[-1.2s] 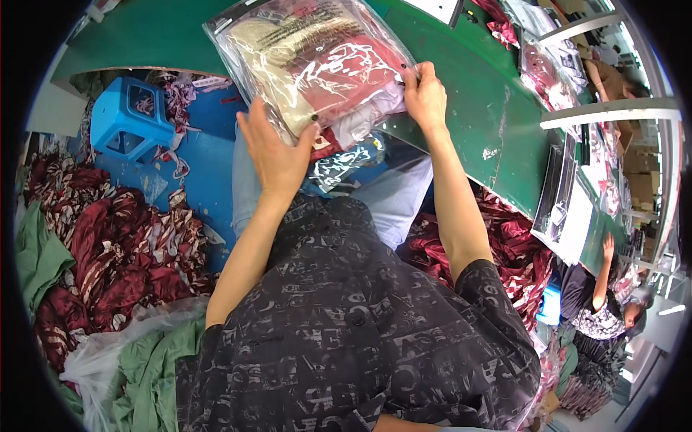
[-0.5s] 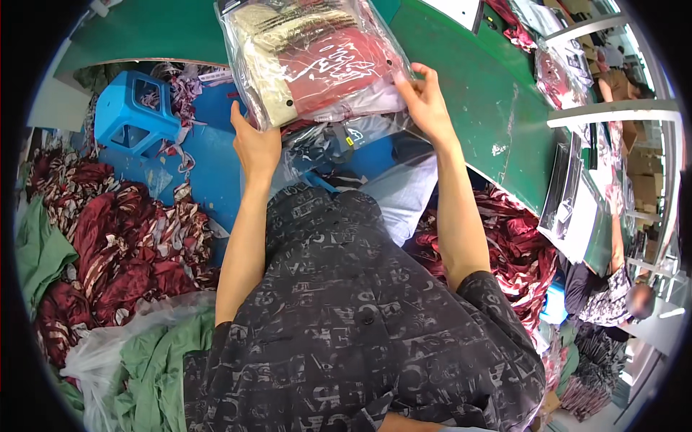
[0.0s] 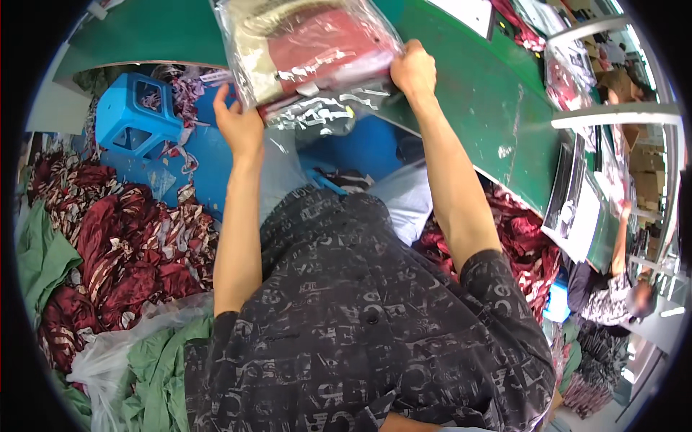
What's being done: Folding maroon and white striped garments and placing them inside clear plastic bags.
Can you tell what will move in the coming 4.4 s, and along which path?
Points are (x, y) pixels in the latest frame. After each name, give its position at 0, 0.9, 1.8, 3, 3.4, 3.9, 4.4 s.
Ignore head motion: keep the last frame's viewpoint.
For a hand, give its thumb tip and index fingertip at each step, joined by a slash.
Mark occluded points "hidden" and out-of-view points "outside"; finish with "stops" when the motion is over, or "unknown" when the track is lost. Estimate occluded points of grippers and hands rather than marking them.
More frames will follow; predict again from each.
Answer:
clear plastic bag packed with folded maroon and cream garments: (308, 52) (278, 35) (268, 29) (268, 45) (267, 47) (267, 38) (274, 40)
left hand: (253, 101)/(233, 89) (228, 110)/(230, 106) (311, 68)/(328, 46) (282, 77)/(292, 70) (240, 61)/(232, 38) (245, 91)/(254, 91) (262, 93)/(272, 91)
right hand: (402, 56)/(407, 55) (369, 75)/(366, 57) (343, 46)/(344, 44) (336, 58)/(342, 54) (328, 55)/(330, 48) (270, 83)/(262, 77) (282, 72)/(277, 69)

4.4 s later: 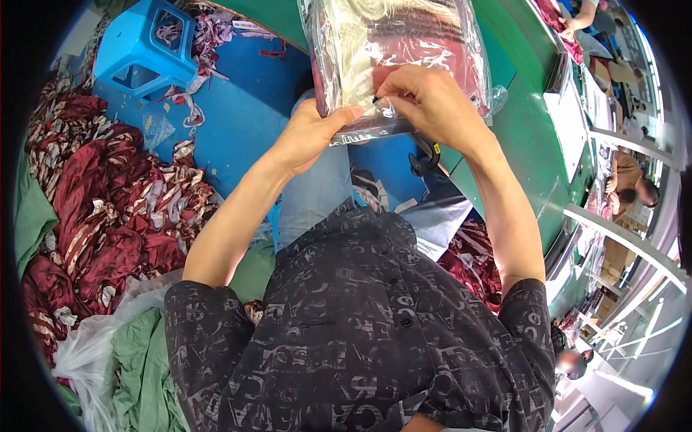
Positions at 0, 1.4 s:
clear plastic bag packed with folded maroon and cream garments: (398, 54) (433, 67)
left hand: (357, 111)/(362, 107) (446, 214)/(445, 223)
right hand: (395, 103)/(392, 96) (463, 115)/(486, 103)

